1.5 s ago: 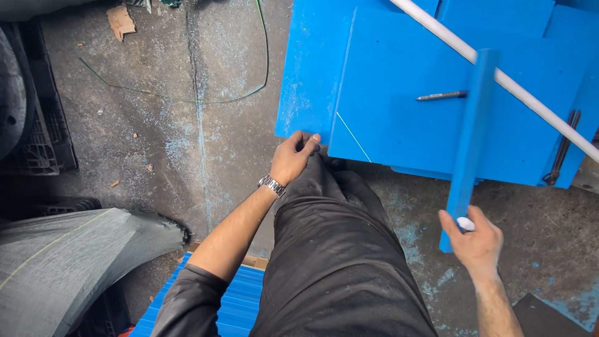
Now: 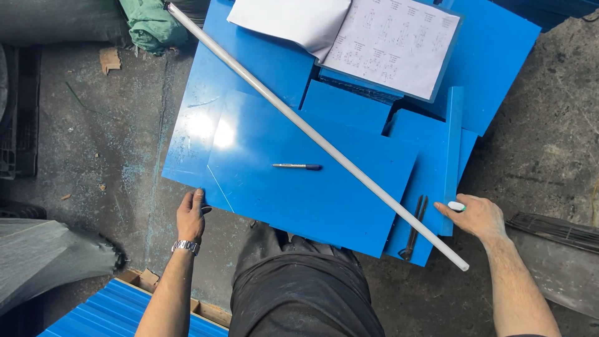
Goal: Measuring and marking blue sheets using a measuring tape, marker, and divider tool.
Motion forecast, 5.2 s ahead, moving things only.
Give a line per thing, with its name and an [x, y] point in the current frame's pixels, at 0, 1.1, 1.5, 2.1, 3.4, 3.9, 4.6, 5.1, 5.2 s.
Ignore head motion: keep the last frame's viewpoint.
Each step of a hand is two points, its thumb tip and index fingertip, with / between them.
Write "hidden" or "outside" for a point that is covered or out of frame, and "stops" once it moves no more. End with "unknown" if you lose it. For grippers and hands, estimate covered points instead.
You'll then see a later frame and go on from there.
white and green correction pen: [455, 206] [429, 215] [421, 220] [415, 206] [431, 183] [448, 153] [458, 160] [447, 155] [409, 172]
measuring tape strip: [316, 137] [293, 123] [307, 135] [312, 132] [327, 119] [350, 89] [342, 110] [325, 112] [311, 116]
blue sheet with white diagonal line: [309, 173] [309, 173] [305, 170] [302, 173] [313, 160] [330, 128] [312, 137] stops
left hand: [200, 192]/[205, 195] [189, 154]/[194, 153] [214, 135]/[216, 133] [218, 128]/[223, 134] [230, 113]/[235, 123] [245, 86]/[248, 97] [175, 136]/[166, 140] [173, 163]/[171, 173] [170, 166]/[171, 175]
right hand: [438, 207]/[457, 212] [411, 218]/[422, 207] [412, 225]/[422, 213] [405, 207]/[413, 204] [421, 182]/[426, 180] [438, 153]/[442, 152] [441, 159]/[451, 165] [432, 147]/[437, 147] [393, 163]/[398, 160]

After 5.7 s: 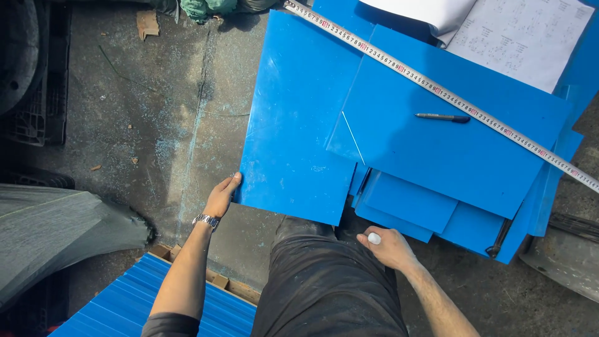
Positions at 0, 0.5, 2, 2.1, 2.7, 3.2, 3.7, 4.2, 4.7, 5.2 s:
white and green correction pen: [374, 239] [331, 250] [376, 325] [382, 329] [435, 322] [412, 276] [347, 246] [325, 195] [357, 183] [336, 129]
plain scuffed blue sheet: [304, 117] [291, 143] [326, 257] [329, 266] [358, 279] [338, 231] [305, 153] [320, 92] [345, 77] [348, 85]
left hand: [241, 172]/[241, 181] [238, 182]/[236, 194] [239, 165]/[237, 164] [237, 187]/[239, 177] [247, 263]/[247, 250] [248, 183]/[234, 184] [247, 81]/[230, 80] [310, 9]/outside [332, 138]/[329, 133] [338, 138]/[334, 126]
right hand: [360, 239]/[366, 244] [313, 250]/[321, 263] [359, 316]/[365, 325] [367, 320]/[372, 328] [411, 314]/[419, 319] [387, 269]/[394, 275] [331, 235]/[333, 243] [324, 175]/[322, 193] [339, 176]/[349, 174] [492, 145]/[502, 136]

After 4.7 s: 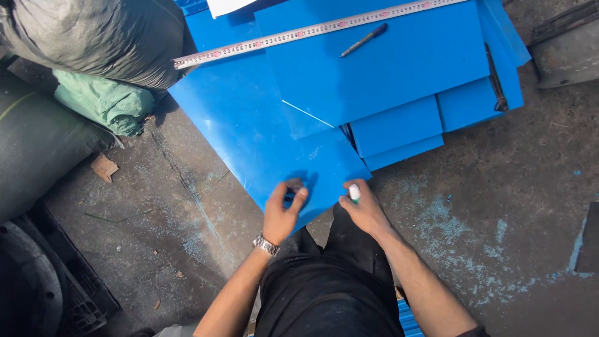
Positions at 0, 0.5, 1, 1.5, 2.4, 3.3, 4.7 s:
white and green correction pen: [355, 194] [300, 169] [287, 171] [271, 156] [250, 146] [254, 152] [268, 166]
measuring tape strip: [342, 24] [342, 24] [388, 28] [306, 141] [261, 154] [269, 156] [268, 127]
plain scuffed blue sheet: [270, 136] [268, 143] [277, 146] [276, 154] stops
silver pen with dark blue cap: [364, 40] [364, 40] [364, 40] [364, 40] [367, 56] [315, 185] [345, 172]
dark metal divider: [495, 79] [495, 79] [495, 79] [495, 79] [495, 79] [495, 79] [496, 92]
left hand: [302, 188]/[298, 180] [309, 175]/[297, 168] [295, 168]/[281, 168] [282, 141]/[273, 144] [260, 144]/[251, 144] [264, 150]/[245, 154] [450, 102]/[434, 66]
right hand: [336, 202]/[343, 190] [436, 76]/[438, 64] [460, 19]/[465, 14] [332, 161]/[336, 159] [383, 71]/[378, 58] [327, 188]/[328, 181] [511, 107]/[519, 98]

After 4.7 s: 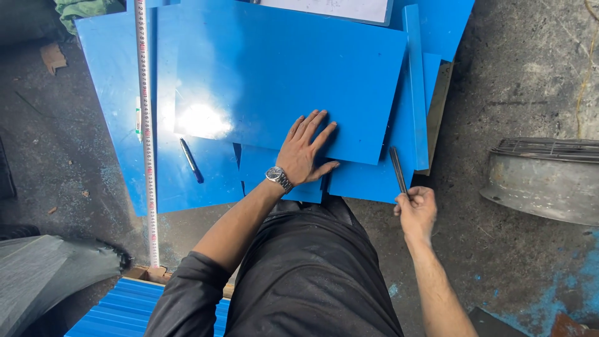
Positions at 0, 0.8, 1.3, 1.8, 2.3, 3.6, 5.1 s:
blue sheet with white diagonal line: [287, 82] [313, 96] [311, 93] [302, 97] [272, 98] [245, 77] [245, 77]
dark metal divider: [400, 176] [400, 145] [396, 137] [396, 143] [361, 134] [356, 125] [346, 128]
left hand: [339, 162]/[336, 121] [199, 58]/[190, 51] [195, 57]/[191, 50] [189, 61]/[187, 55] [156, 74]/[146, 62] [220, 96]/[205, 77] [322, 121]/[305, 88]
right hand: [403, 196]/[413, 192] [405, 162]/[408, 154] [400, 150]/[401, 145] [402, 154]/[400, 150] [369, 150]/[368, 143] [361, 138]/[363, 134] [350, 132]/[360, 128]

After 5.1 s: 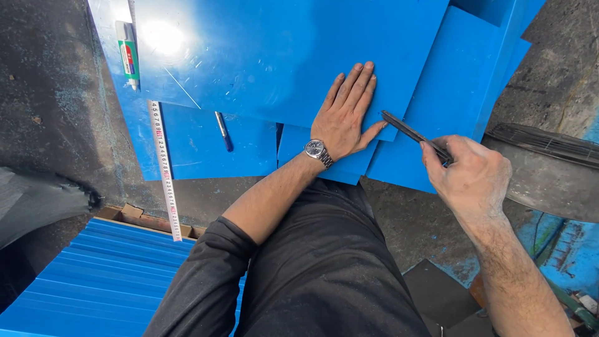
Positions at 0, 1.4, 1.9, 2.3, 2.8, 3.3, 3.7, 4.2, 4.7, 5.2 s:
dark metal divider: [416, 137] [222, 171] [206, 184] stops
left hand: [388, 121]/[374, 75] [200, 183]/[210, 180] [181, 192]/[194, 195] [177, 189]/[194, 194] stops
right hand: [428, 147]/[441, 146] [241, 170]/[248, 169] [228, 179]/[234, 178] [228, 175]/[234, 175] [229, 173]/[235, 172] [228, 172]/[234, 171] [226, 173]/[232, 171] stops

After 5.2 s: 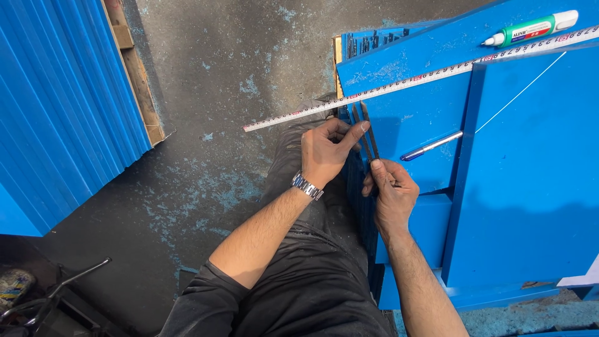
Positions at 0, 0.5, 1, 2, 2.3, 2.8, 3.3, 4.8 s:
dark metal divider: [368, 142] [367, 142] [366, 144] [377, 153] [433, 221] outside outside outside
left hand: [364, 124]/[353, 141] [364, 126]/[352, 143] [360, 129]/[350, 145] [377, 137]/[366, 151] [434, 198]/[414, 197] [473, 301]/[506, 304] [462, 296]/[512, 300] [474, 300]/[515, 300]
right hand: [376, 163]/[375, 166] [375, 163]/[374, 166] [374, 165]/[372, 168] [385, 173]/[383, 176] [433, 243]/[433, 241] outside outside outside

